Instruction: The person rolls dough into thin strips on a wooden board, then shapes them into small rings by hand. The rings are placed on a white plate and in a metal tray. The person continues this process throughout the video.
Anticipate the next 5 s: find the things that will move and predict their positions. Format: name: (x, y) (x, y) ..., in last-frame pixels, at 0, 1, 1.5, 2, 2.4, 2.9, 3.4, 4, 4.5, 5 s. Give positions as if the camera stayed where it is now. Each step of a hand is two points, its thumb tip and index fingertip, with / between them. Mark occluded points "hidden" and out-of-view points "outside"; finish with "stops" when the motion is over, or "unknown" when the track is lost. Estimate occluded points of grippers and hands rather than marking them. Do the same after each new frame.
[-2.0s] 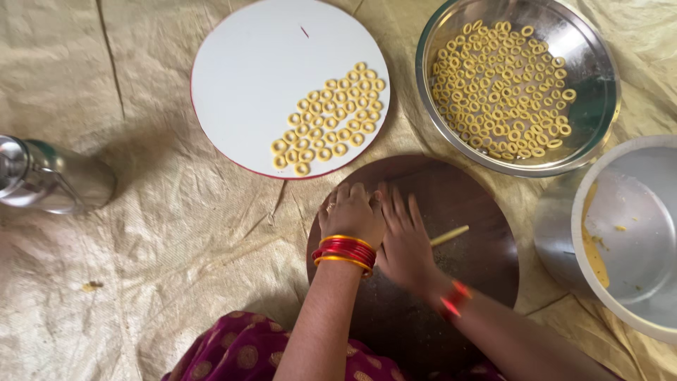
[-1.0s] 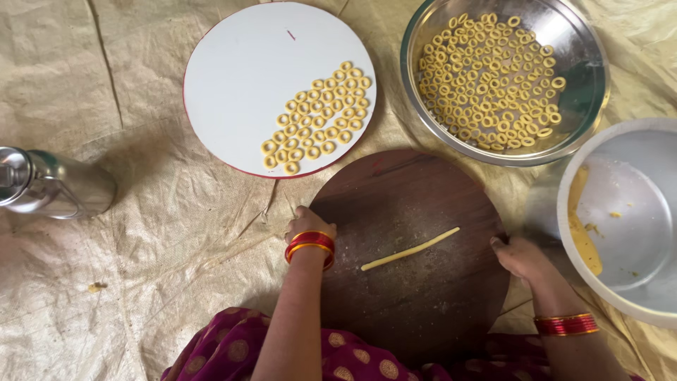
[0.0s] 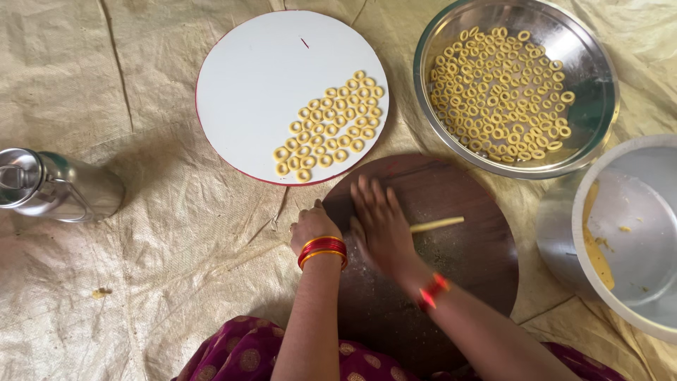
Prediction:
yellow dough strip: (415, 229) (419, 257) (405, 213) (409, 226) (417, 264) (401, 218) (418, 257) (427, 275) (411, 227) (436, 278)
left hand: (322, 210)/(317, 216) (321, 214)/(321, 217) (324, 215)/(319, 210) (328, 218)/(315, 202) (333, 222)/(319, 212) (338, 210)/(335, 195) (342, 213)/(339, 193) (336, 213)/(338, 196) stops
right hand: (351, 222)/(356, 185) (363, 290)/(368, 245) (362, 179)/(374, 141) (373, 208)/(378, 168) (398, 281)/(402, 235) (381, 180)/(385, 144) (417, 255)/(409, 220) (444, 280)/(449, 236) (409, 190)/(410, 151) (417, 310)/(407, 265)

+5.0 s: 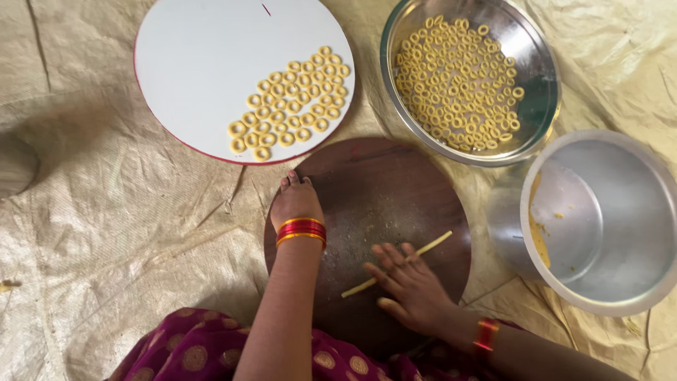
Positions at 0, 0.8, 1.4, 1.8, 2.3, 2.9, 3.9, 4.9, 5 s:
yellow dough strip: (398, 266) (390, 244) (379, 256) (369, 217) (377, 234) (380, 245) (375, 208) (394, 262) (391, 258)
left hand: (302, 193)/(303, 175) (314, 187)/(312, 174) (308, 183)/(310, 175) (327, 177)/(313, 179) (328, 163)/(305, 187) (323, 157)/(291, 158) (311, 187)/(300, 177) (298, 190)/(299, 175) (298, 189)/(299, 172)
right hand: (380, 297)/(372, 253) (357, 248)/(353, 210) (359, 281)/(369, 233) (307, 194)/(323, 152) (313, 237)/(324, 193) (309, 253)/(324, 213) (322, 178)/(335, 141) (363, 289)/(370, 244) (376, 287)/(384, 241)

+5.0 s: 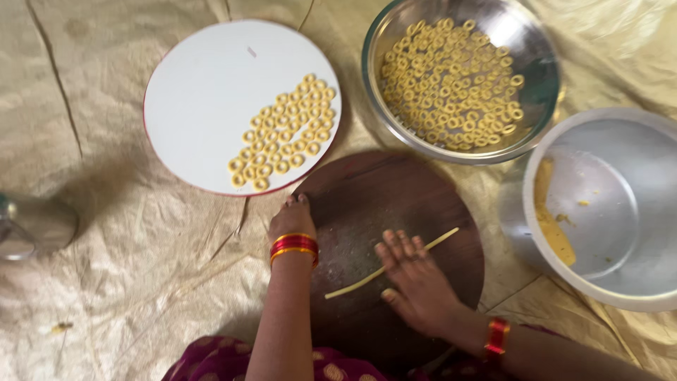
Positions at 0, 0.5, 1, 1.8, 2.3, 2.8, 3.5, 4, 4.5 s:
yellow dough strip: (394, 265) (375, 231) (392, 263) (386, 235) (403, 275) (379, 225) (377, 229) (396, 259) (376, 231)
left hand: (300, 209)/(301, 193) (300, 197)/(298, 209) (300, 204)/(300, 197) (304, 193)/(298, 213) (303, 190)/(297, 208) (304, 190)/(299, 210) (305, 201)/(305, 198) (307, 205)/(307, 189) (304, 165)/(307, 197)
right hand: (383, 295)/(383, 249) (348, 216)/(350, 175) (403, 231)/(400, 194) (391, 189)/(387, 154) (442, 262)/(437, 220) (352, 196)/(350, 159) (327, 212)/(327, 174) (359, 313)/(354, 267) (308, 239)/(313, 197)

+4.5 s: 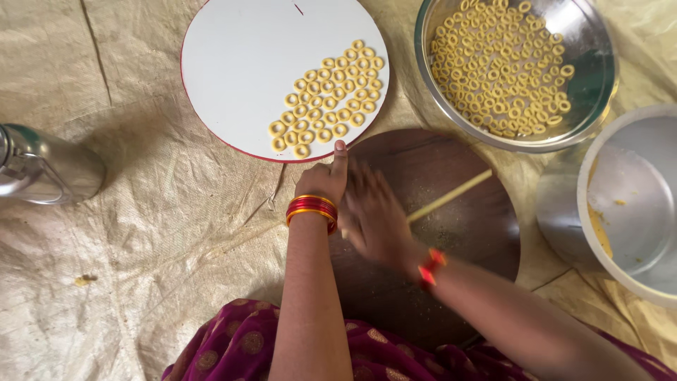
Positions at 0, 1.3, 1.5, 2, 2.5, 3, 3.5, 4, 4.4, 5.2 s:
yellow dough strip: (413, 217) (410, 210) (418, 237) (422, 241) (425, 258) (413, 207) (419, 242) (418, 264) (411, 237) (404, 212)
left hand: (343, 140)/(337, 175) (359, 166)/(340, 191) (362, 174)/(341, 193) (358, 203)/(338, 192) (354, 207)/(337, 195) (343, 206)/(330, 192) (344, 203)/(333, 190) (336, 187)/(333, 185) (357, 183)/(333, 186) (358, 157)/(333, 183)
right hand: (340, 218)/(348, 175) (357, 190)/(364, 149) (366, 251)/(370, 203) (414, 223)/(413, 183) (440, 263)/(436, 219) (421, 162)/(427, 124) (439, 202)/(431, 168) (461, 245)/(458, 199) (372, 244)/(360, 206) (355, 188)/(366, 145)

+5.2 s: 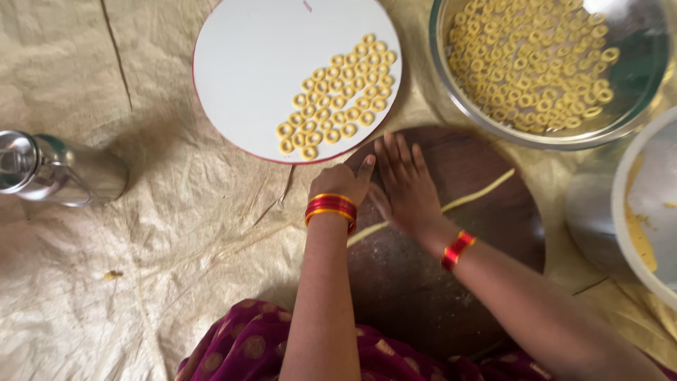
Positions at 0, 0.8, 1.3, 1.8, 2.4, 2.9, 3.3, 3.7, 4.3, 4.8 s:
yellow dough strip: (421, 215) (424, 215) (433, 241) (443, 255) (442, 246) (429, 227) (447, 268) (439, 244) (434, 241) (440, 272)
left hand: (374, 156)/(350, 182) (354, 138)/(342, 154) (345, 122)/(338, 130) (332, 120)/(329, 136) (335, 126)/(331, 146) (338, 130)/(332, 143) (341, 132)/(330, 139) (345, 136)/(333, 143) (370, 183)/(357, 171) (379, 204)/(358, 190)
right hand: (369, 189)/(381, 145) (331, 228)/(332, 191) (332, 255)/(330, 216) (343, 316)/(334, 268) (320, 302)/(313, 267) (306, 263)/(306, 230) (385, 295)/(382, 248) (373, 226)/(377, 184) (427, 200)/(433, 158) (475, 269)/(482, 219)

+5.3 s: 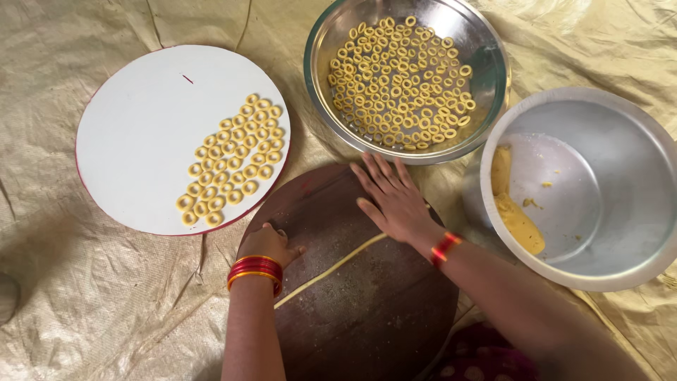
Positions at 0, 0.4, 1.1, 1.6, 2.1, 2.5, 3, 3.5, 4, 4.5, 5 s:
yellow dough strip: (349, 257) (363, 317) (367, 311) (349, 273) (370, 306) (339, 276) (340, 262) (329, 242) (332, 249) (330, 239) (351, 224)
left hand: (304, 250)/(281, 236) (307, 252)/(284, 240) (303, 248)/(284, 243) (304, 245)/(286, 247) (301, 234)/(283, 245) (275, 203)/(248, 247) (247, 212)/(218, 264) (233, 215)/(240, 226) (237, 222)/(241, 224) (249, 269)/(248, 266) (296, 268)/(292, 266)
right hand: (361, 202)/(358, 165) (395, 255)/(381, 222) (426, 263)/(415, 224) (366, 220)/(350, 187) (356, 324)/(334, 286) (310, 270)/(298, 229) (289, 245)/(285, 199) (245, 243)/(244, 203) (251, 278)/(245, 233) (403, 239)/(387, 223) outside

